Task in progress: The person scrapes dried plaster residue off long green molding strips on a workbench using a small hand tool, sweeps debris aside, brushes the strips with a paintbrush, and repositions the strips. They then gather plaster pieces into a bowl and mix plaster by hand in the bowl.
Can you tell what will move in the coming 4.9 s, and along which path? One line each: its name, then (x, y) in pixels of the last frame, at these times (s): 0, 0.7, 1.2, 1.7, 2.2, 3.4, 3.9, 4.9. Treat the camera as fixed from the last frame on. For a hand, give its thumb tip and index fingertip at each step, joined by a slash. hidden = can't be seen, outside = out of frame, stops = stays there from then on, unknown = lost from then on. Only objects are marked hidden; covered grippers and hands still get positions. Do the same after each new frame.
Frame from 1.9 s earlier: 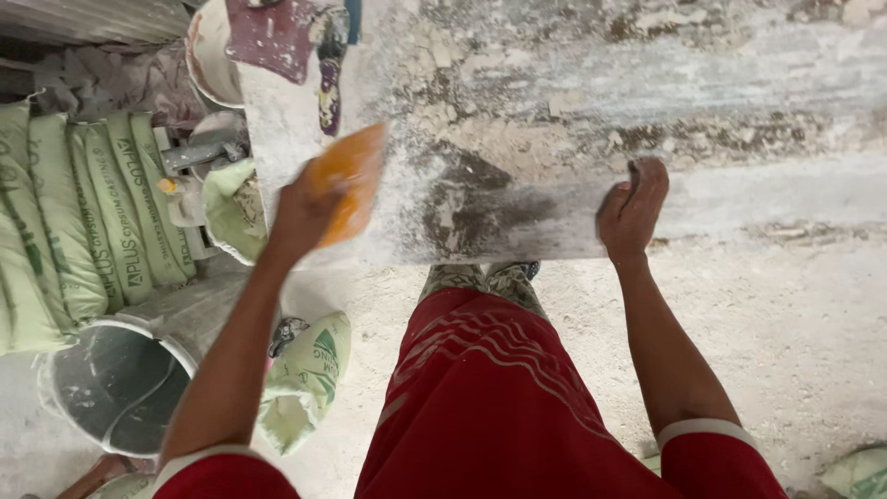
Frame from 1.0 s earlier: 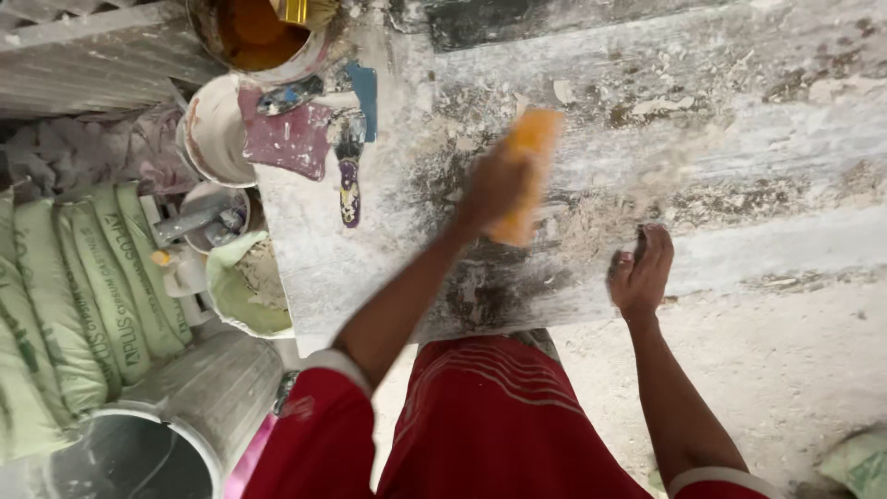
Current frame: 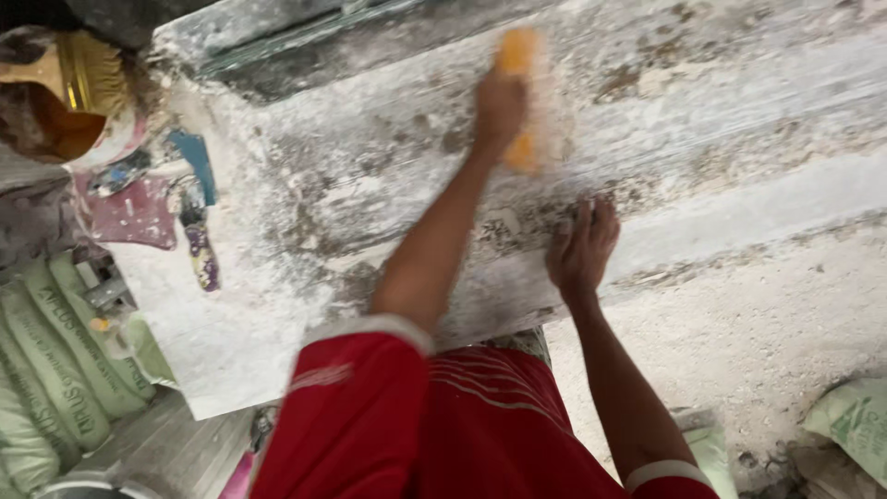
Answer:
orange plastic scraper: (520, 100) (367, 241) (463, 229) (426, 331) (592, 278) (703, 170) (806, 105) (569, 126)
left hand: (516, 73)/(500, 47) (358, 225)/(341, 209) (464, 205)/(457, 185) (449, 314)/(457, 302) (590, 310)/(595, 305) (703, 187)/(694, 168) (785, 125)/(771, 102) (586, 99)/(569, 74)
right hand: (564, 223)/(585, 197) (597, 204)/(610, 171) (654, 227)/(678, 203) (671, 287)/(671, 275) (711, 316)/(699, 299) (851, 201)/(854, 180) (833, 161)/(851, 125) (864, 116)/outside

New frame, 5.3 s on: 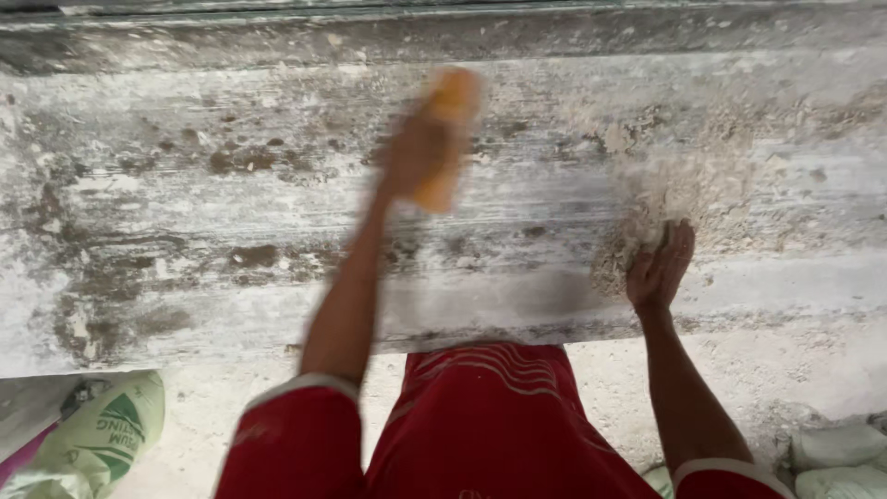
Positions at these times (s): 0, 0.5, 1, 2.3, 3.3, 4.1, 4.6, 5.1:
orange plastic scraper: (446, 140) (664, 122) (599, 76) (786, 201) (675, 289) (771, 231) (653, 198) (722, 128)
left hand: (457, 126)/(462, 102) (668, 98)/(654, 66) (626, 72)/(620, 53) (772, 204)/(773, 176) (695, 267)/(692, 250) (793, 216)/(765, 205) (688, 172)/(667, 166) (740, 108)/(722, 104)
right hand: (647, 236)/(671, 207) (666, 242)/(691, 218) (771, 231)/(799, 204) (821, 280)/(827, 259) (831, 369)/(807, 353) outside outside outside

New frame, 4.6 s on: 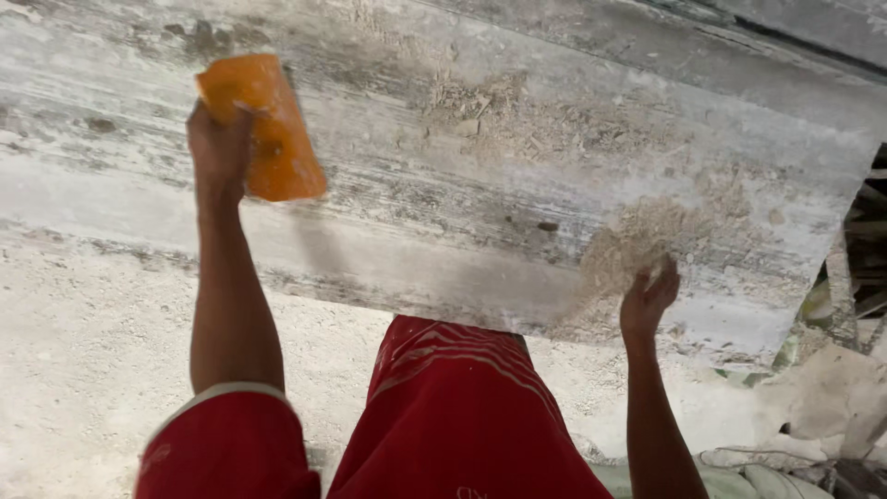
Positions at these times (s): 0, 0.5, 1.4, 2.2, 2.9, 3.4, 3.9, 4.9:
orange plastic scraper: (263, 128) (395, 89) (596, 121) (637, 204) (453, 376) (573, 381) (599, 371) (560, 309)
left hand: (302, 108)/(301, 103) (408, 71)/(401, 65) (633, 93)/(627, 63) (656, 185)/(642, 170) (437, 375)/(433, 359) (557, 390)/(549, 368) (585, 373)/(574, 353) (563, 293)/(563, 282)
right hand: (642, 263)/(665, 246) (648, 218)/(669, 200) (741, 245)/(762, 229) (712, 209)/(730, 192) (654, 234)/(665, 218) (580, 289)/(530, 279) (594, 287)/(578, 296) (767, 312)/(749, 304)

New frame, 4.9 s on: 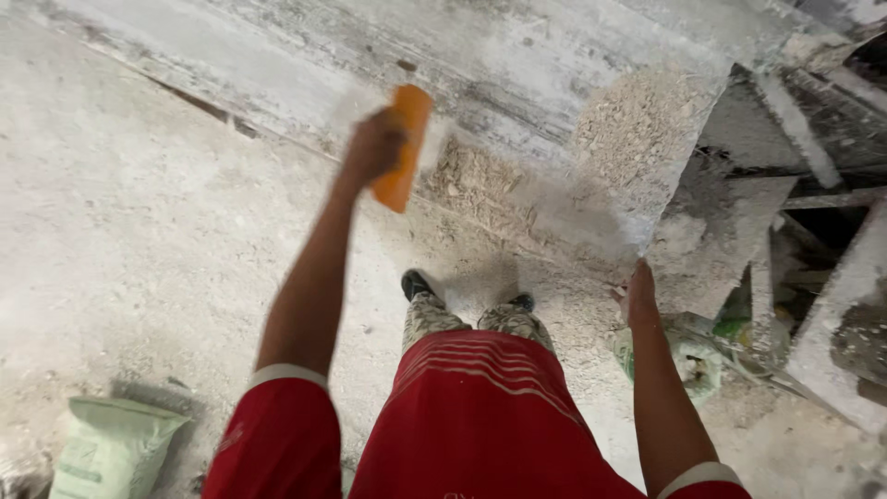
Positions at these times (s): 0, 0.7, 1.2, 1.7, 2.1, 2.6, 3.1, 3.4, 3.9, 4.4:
orange plastic scraper: (401, 147) (412, 179) (438, 173) (558, 199) (618, 201) (519, 115) (518, 51) (701, 162) (610, 177) (555, 233)
left hand: (402, 123)/(405, 116) (437, 150)/(436, 138) (475, 171)/(477, 156) (563, 185)/(561, 181) (625, 157)/(618, 154) (539, 102)/(539, 95) (536, 56)/(534, 41) (707, 144)/(704, 132) (625, 187)/(629, 163) (554, 225)/(552, 211)
right hand: (640, 247)/(633, 253) (639, 236)/(615, 239) (651, 256)/(621, 250) (700, 284)/(685, 282) (684, 261)/(669, 260) (664, 207)/(651, 208) (661, 222)/(658, 221) (659, 230)/(653, 232) (680, 216)/(670, 211) (649, 220)/(636, 241)

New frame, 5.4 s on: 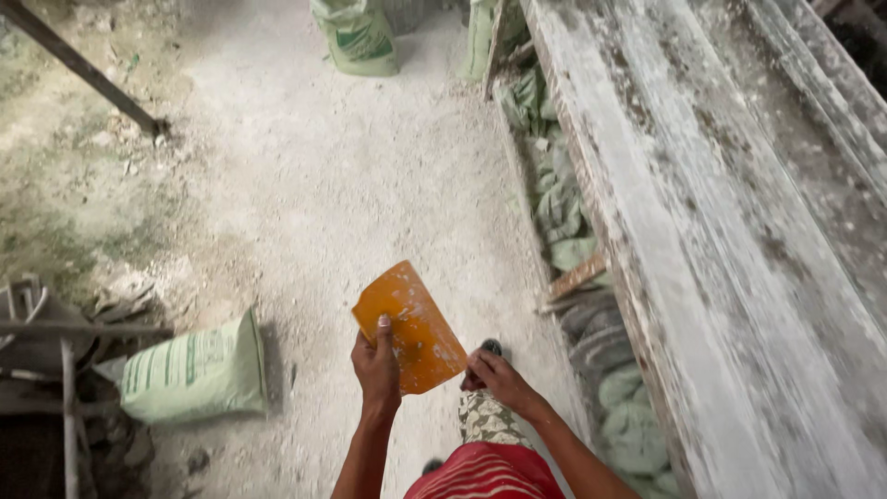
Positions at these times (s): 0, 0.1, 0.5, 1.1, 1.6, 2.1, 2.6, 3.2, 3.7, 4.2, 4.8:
orange plastic scraper: (410, 328) (393, 278) (418, 171) outside outside outside outside stops
long green molding strip: (825, 104) (825, 104) (825, 104) (825, 104) (825, 104) (825, 104) (825, 104) (825, 104) (837, 161) (789, 216) (634, 256)
left hand: (378, 319)/(386, 314) (368, 276)/(374, 273) (400, 169)/(402, 177) (443, 2)/(440, 12) outside outside outside outside (719, 6)/outside (657, 26)/(659, 31) (515, 70)/(518, 64)
right hand: (471, 360)/(472, 376) (480, 332)/(481, 344) (519, 205)/(526, 215) (516, 89)/(521, 103) (577, 74)/(567, 92) (593, 60)/(588, 75) (593, 61)/(587, 74) (591, 76)/(585, 90) (609, 96)/(596, 103) (602, 170)/(599, 176) (640, 227)/(629, 223)

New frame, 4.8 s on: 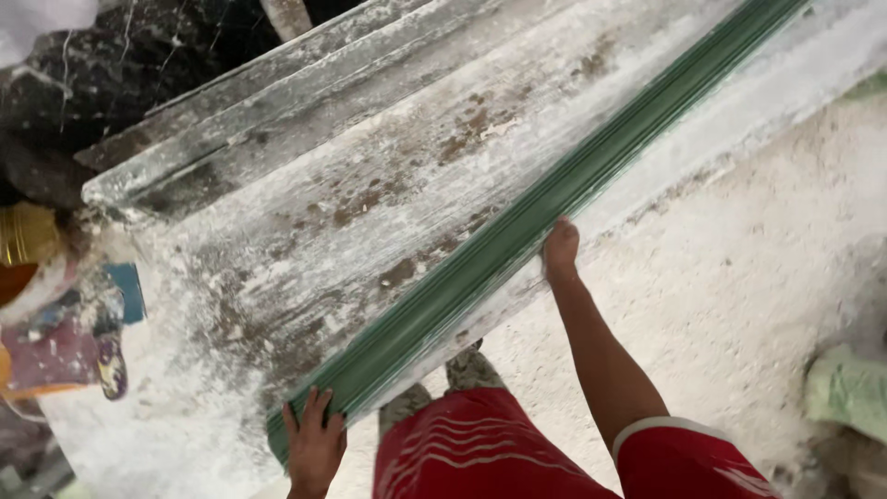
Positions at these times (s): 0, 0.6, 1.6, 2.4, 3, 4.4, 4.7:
long green molding strip: (554, 201) (563, 240) (570, 235) (551, 244) (548, 250) (578, 217) (578, 217)
left hand: (342, 423)/(336, 424) (312, 444)/(312, 440) (349, 414)/(351, 419) (362, 401)/(354, 406) (291, 413)/(287, 428) (272, 346)/(264, 357) (240, 169)/(221, 138)
right hand: (564, 207)/(552, 217) (554, 256)/(545, 252) (573, 241)/(561, 251) (536, 274)/(563, 263) (535, 271)/(569, 261) (504, 183)/(507, 207) (453, 166)/(454, 148)

